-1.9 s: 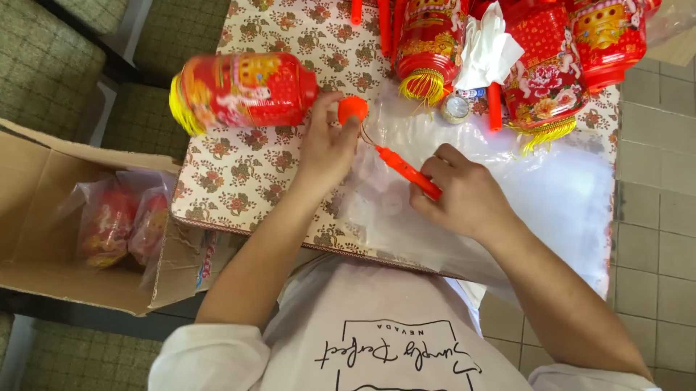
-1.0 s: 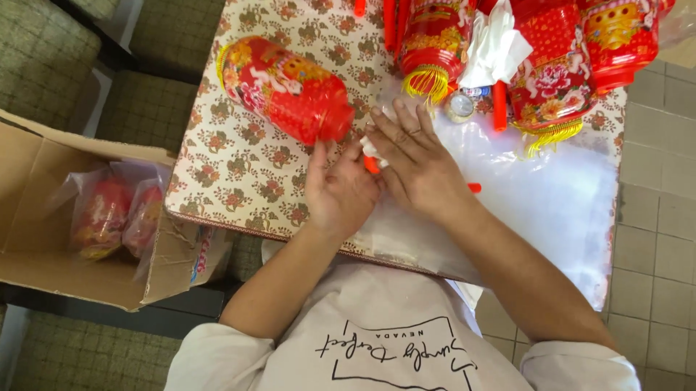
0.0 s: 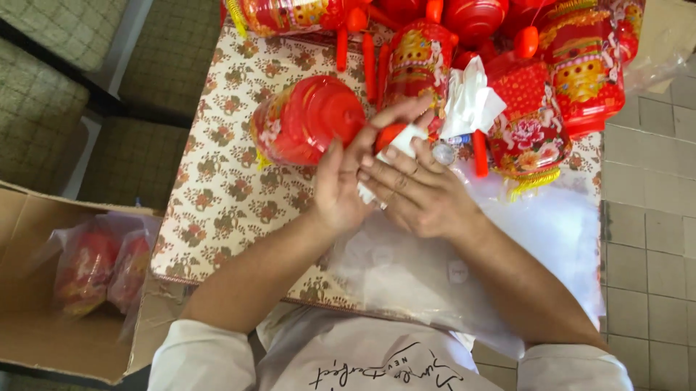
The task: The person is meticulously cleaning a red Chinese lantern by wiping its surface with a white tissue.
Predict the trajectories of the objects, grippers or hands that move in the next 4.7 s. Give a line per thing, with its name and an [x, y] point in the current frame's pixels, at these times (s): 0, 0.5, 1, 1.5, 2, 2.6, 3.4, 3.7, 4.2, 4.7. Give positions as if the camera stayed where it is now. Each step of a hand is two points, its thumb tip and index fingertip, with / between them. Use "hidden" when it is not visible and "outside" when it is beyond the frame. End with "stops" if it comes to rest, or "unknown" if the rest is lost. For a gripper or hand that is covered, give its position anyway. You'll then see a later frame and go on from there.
red Chinese lantern with handle and yellow tassel: [306, 121] [315, 103] [313, 106] [296, 116] [297, 115] [322, 115] [401, 202] [388, 196] [384, 189] [389, 177]
folded white tissue: [391, 163] [392, 157] [405, 138] [425, 137] [384, 135] [419, 118] [481, 83] [479, 89] [422, 126] [441, 110]
left hand: [337, 146]/[412, 106] [324, 133]/[420, 106] [323, 128]/[400, 83] [367, 122]/[398, 87] [321, 121]/[410, 102] [386, 170]/[401, 80] [385, 162]/[430, 103] [376, 169]/[424, 110] [394, 191]/[419, 70] [377, 175]/[405, 70]
right hand: [378, 192]/[362, 178] [385, 197]/[365, 176] [375, 180]/[391, 127] [449, 125]/[447, 107] [368, 177]/[360, 164] [424, 156]/[417, 131] [487, 107]/[505, 80] [512, 93]/[512, 81] [416, 203]/[395, 181] [423, 204]/[410, 177]

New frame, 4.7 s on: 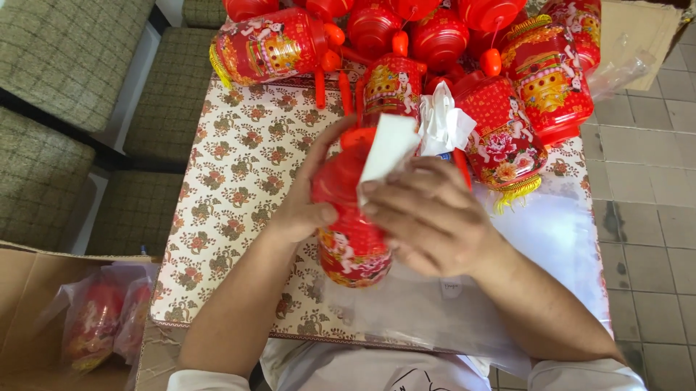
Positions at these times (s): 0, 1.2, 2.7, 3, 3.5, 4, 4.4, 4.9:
red Chinese lantern with handle and yellow tassel: [351, 217] [355, 220] [355, 237] [357, 227] [378, 223] [372, 210] [366, 200] [366, 217]
folded white tissue: [387, 153] [385, 210] [395, 179] [404, 188] [406, 155] [411, 160] [406, 163] [411, 165]
left hand: [337, 217]/[355, 121] [328, 215]/[359, 123] [316, 258]/[362, 134] [330, 262]/[352, 122] [339, 236]/[347, 110] [323, 188]/[327, 107] [325, 192]/[329, 157] [327, 197]/[373, 174]
right hand: [384, 238]/[369, 215] [419, 228]/[382, 232] [406, 185]/[388, 189] [419, 193]/[399, 191] [415, 193]/[397, 138] [415, 190]/[406, 152] [407, 191]/[405, 158] [423, 196]/[411, 160]

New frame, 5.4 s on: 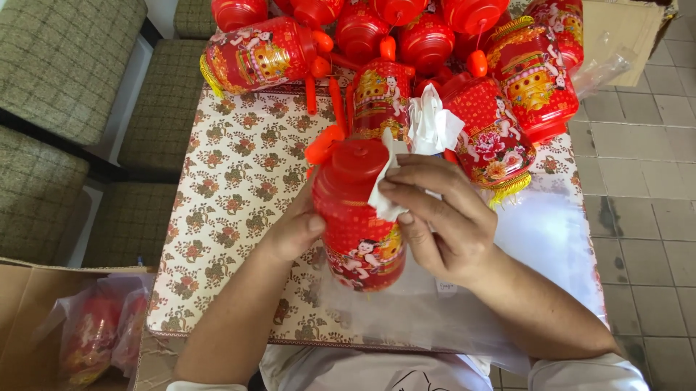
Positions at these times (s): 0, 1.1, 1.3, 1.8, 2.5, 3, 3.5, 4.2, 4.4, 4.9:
red Chinese lantern with handle and yellow tassel: [360, 215] [367, 226] [368, 222] [374, 221] [368, 216] [354, 224] [360, 245] [362, 229] [363, 230] [355, 213]
folded white tissue: [386, 185] [388, 196] [390, 194] [376, 201] [362, 211] [388, 207] [378, 211] [376, 201] [369, 203] [383, 196]
left hand: [325, 224]/[373, 171] [344, 236]/[373, 159] [360, 243]/[369, 157] [373, 244]/[371, 153] [373, 250]/[363, 154] [338, 250]/[355, 159] [353, 271]/[378, 183] [364, 256]/[372, 166] [385, 265]/[387, 176] [355, 240]/[350, 150]
right hand: [408, 215]/[387, 188] [400, 221]/[382, 207] [404, 216]/[390, 202] [381, 218]/[371, 206] [381, 231]/[368, 215] [392, 226]/[392, 196] [399, 228]/[384, 208] [395, 219]/[382, 196] [378, 221]/[372, 195] [398, 210]/[389, 183]

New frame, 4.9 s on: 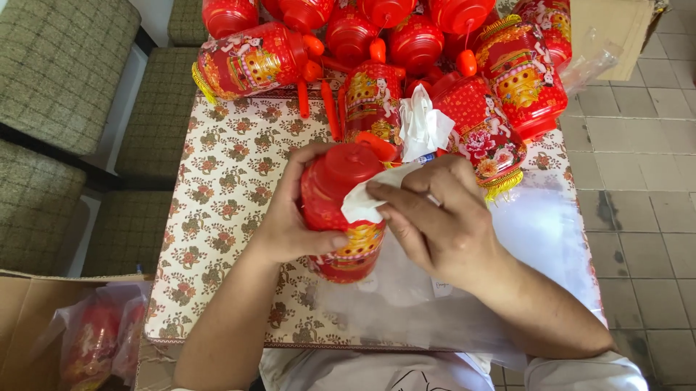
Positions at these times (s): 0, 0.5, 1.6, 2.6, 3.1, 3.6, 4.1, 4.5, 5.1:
red Chinese lantern with handle and yellow tassel: [344, 214] [344, 236] [346, 237] [354, 240] [362, 225] [362, 229] [350, 254] [356, 235] [350, 232]
folded white tissue: [371, 197] [383, 182] [369, 207] [376, 205] [374, 216] [385, 217] [391, 226] [381, 220] [354, 235]
left hand: [344, 241]/[337, 152] [310, 224]/[347, 151] [314, 244]/[349, 150] [331, 261]/[346, 156] [346, 255]/[347, 157] [351, 258]/[365, 163] [304, 266]/[372, 183] [346, 277]/[370, 166] [334, 248]/[363, 164]
right hand: [386, 210]/[376, 184] [394, 184]/[392, 175] [387, 200]/[376, 193] [403, 204]/[383, 191] [403, 223]/[383, 200] [406, 222]/[388, 201] [411, 229]/[385, 208] [404, 225]/[386, 208] [380, 239]/[362, 225]

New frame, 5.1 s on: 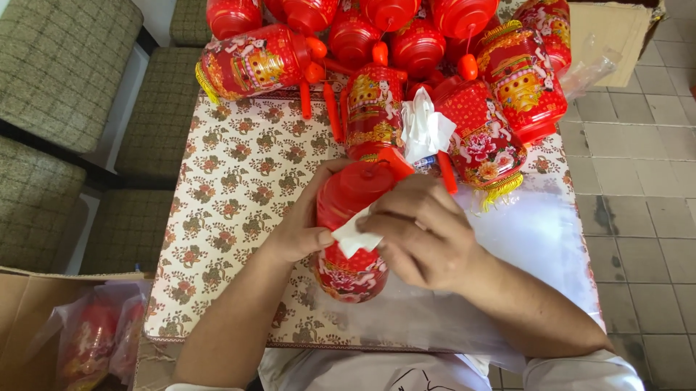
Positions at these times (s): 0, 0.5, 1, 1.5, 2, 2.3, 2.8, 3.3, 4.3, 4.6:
red Chinese lantern with handle and yellow tassel: [352, 231] [346, 235] [344, 230] [341, 236] [337, 251] [339, 242] [350, 231] [353, 226] [346, 229] [318, 228]
folded white tissue: [358, 234] [376, 207] [374, 197] [385, 197] [376, 184] [382, 206] [387, 188] [385, 189] [387, 192] [391, 176]
left hand: [337, 247]/[366, 165] [311, 254]/[359, 169] [307, 235]/[352, 156] [292, 216]/[357, 170] [286, 218]/[357, 158] [293, 213]/[356, 154] [312, 174]/[358, 160] [331, 237]/[356, 151] [321, 218]/[359, 152] [274, 203]/[333, 145]
right hand: [383, 238]/[365, 224] [392, 199]/[374, 196] [393, 187]/[373, 193] [400, 193]/[375, 197] [394, 186]/[374, 190] [400, 202]/[373, 204] [401, 189]/[382, 184] [402, 191]/[379, 188] [410, 177]/[381, 186] [405, 168]/[395, 168]

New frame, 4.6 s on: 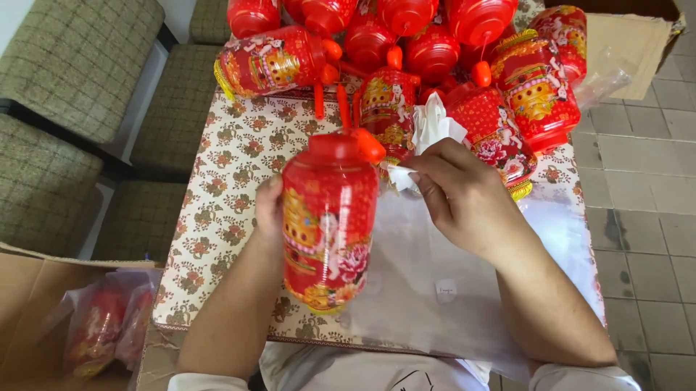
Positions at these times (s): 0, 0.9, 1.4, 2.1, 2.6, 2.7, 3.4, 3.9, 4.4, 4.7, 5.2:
red Chinese lantern with handle and yellow tassel: [328, 225] [331, 192] [344, 199] [345, 245] [345, 237] [350, 240] [344, 236] [353, 250] [358, 246] stops
folded white tissue: [401, 177] [337, 207] [359, 193] [363, 245] [364, 246] [373, 223] [367, 246] [376, 244] [380, 239] [390, 236] [379, 231]
left hand: [287, 198]/[346, 145] [280, 163]/[336, 147] [289, 164]/[345, 144] [312, 199]/[347, 187] [307, 187]/[349, 166] [317, 190]/[365, 172] [323, 234]/[359, 175] [321, 226]/[371, 176] [332, 241]/[367, 184] [326, 236]/[364, 186] [336, 245]/[365, 181]
right hand: [416, 170]/[405, 170] [331, 293]/[309, 241] [376, 196]/[362, 190] [369, 345]/[345, 279] [375, 328]/[357, 285] [381, 294]/[367, 232] [381, 311]/[364, 255] [385, 298]/[370, 250] [387, 284]/[378, 245] [401, 254]/[397, 229] [395, 253]/[389, 227]

